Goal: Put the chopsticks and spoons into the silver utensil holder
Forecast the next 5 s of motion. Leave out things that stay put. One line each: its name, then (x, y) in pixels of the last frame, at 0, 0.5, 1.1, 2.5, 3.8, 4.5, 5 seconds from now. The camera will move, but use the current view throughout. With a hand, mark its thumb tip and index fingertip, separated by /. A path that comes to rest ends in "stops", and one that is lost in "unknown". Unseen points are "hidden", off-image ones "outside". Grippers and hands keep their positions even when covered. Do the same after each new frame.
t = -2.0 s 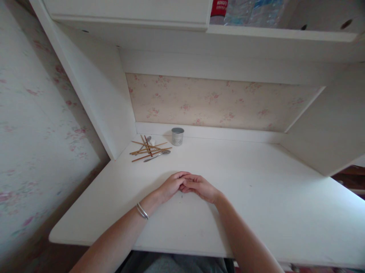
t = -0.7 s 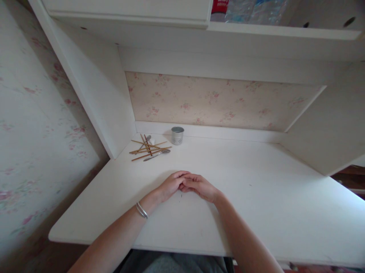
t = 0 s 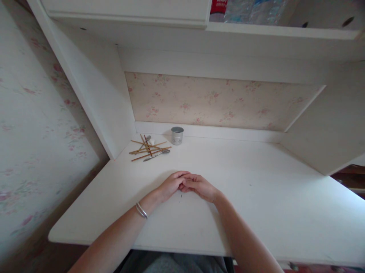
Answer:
silver utensil holder: (177, 136) (177, 136) (177, 136) (177, 136) (178, 137) (200, 176) (197, 178)
wooden chopstick: hidden hidden hidden hidden (133, 154) (150, 170) (150, 170)
wooden chopstick: hidden hidden hidden hidden (152, 172) (144, 179) (144, 179)
dark wooden chopstick: (148, 145) (148, 145) (148, 145) hidden (144, 160) (145, 172) (145, 172)
large metal spoon: (157, 155) (157, 155) (157, 155) hidden (155, 186) (159, 190) (159, 190)
long thin metal spoon: (143, 144) (143, 144) (143, 144) hidden (144, 155) (141, 168) (141, 168)
white ceramic spoon: (152, 142) (152, 142) (152, 142) hidden (153, 165) (153, 169) (153, 169)
right hand: (184, 182)/(180, 182) (184, 182)/(179, 182) (184, 182)/(179, 182) (183, 180)/(181, 179) (181, 135)/(181, 136) (207, 182)/(204, 179) (208, 189)/(206, 178)

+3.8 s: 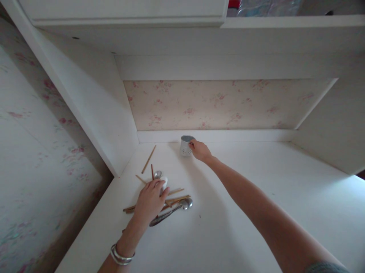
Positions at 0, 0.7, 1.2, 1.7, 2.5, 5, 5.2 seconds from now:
silver utensil holder: (186, 146) (221, 194) (216, 194) (216, 194) (216, 194) (219, 199) (221, 198)
wooden chopstick: (149, 159) (149, 159) (152, 157) (154, 145) (225, 168) hidden (250, 197)
wooden chopstick: (145, 183) (169, 202) (169, 202) (169, 202) (169, 202) (188, 157) (268, 144)
wooden chopstick: (165, 194) (157, 205) stops
dark wooden chopstick: (153, 178) (155, 192) stops
large metal spoon: (171, 212) (175, 219) stops
long thin metal spoon: (155, 177) (153, 196) stops
left hand: (168, 189)/(167, 183) (159, 180)/(160, 181) (153, 159)/(149, 158) (158, 144)/(155, 146) (221, 166)/(219, 166) (233, 213)/(222, 186) (236, 215)/(222, 184)
right hand: (191, 145)/(190, 145) (235, 204)/(229, 199) (237, 214)/(232, 198) (251, 221)/(249, 206) (245, 220)/(242, 205) (203, 173)/(199, 157) (250, 154)/(239, 154)

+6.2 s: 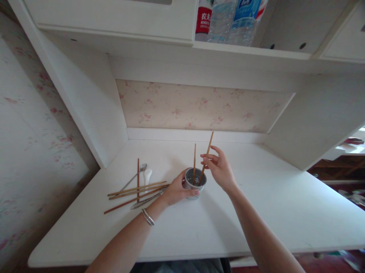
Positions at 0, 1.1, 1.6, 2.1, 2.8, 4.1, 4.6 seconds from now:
wooden chopstick: (206, 157) (199, 163) (204, 162) stops
wooden chopstick: (137, 189) (137, 189) (137, 189) (137, 189) (137, 189) (150, 167) (188, 144)
left hand: (200, 195)/(197, 172) (196, 197)/(193, 168) (197, 197)/(193, 168) (196, 197)/(192, 168) (198, 194)/(199, 174) (151, 167)/(153, 169) (190, 146)/(190, 147)
right hand: (204, 158)/(209, 149) (199, 164)/(196, 166) (204, 161)/(200, 163) (201, 164)/(197, 168) (197, 183)/(199, 167) (197, 184)/(198, 169) (195, 187)/(195, 170)

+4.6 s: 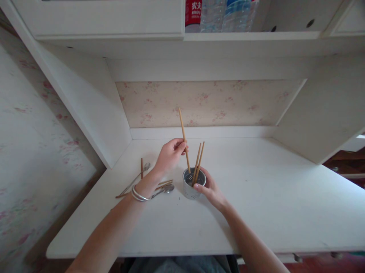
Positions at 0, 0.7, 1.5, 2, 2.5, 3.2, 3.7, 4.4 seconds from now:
wooden chopstick: (185, 141) (194, 162) hidden hidden hidden hidden hidden hidden
wooden chopstick: (145, 189) (145, 189) (145, 189) (141, 190) (156, 170) (204, 158) (197, 160) hidden
left hand: (187, 144)/(188, 144) (191, 166)/(193, 164) (189, 177)/(196, 179) unknown
right hand: (195, 185)/(196, 168) (195, 184)/(195, 165) (155, 186)/(155, 182) (152, 186)/(154, 187) (164, 154)/(161, 155) (202, 154)/(203, 149) (195, 161)/(196, 158) (192, 190)/(199, 168)

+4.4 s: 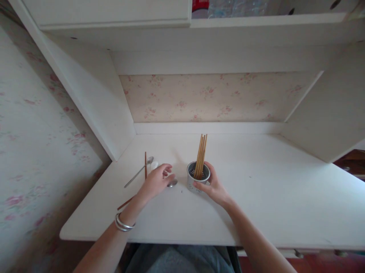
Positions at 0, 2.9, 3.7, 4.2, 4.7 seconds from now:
dark wooden chopstick: (145, 171) (144, 168) (160, 162) (221, 131) (206, 150)
left hand: (174, 176)/(173, 169) (205, 186)/(199, 165) (202, 185)/(202, 173) (208, 187)/(201, 164) unknown
right hand: (195, 183)/(202, 162) (141, 181)/(145, 179) (162, 165)/(167, 175) (209, 147)/(210, 137) (206, 158)/(202, 164)

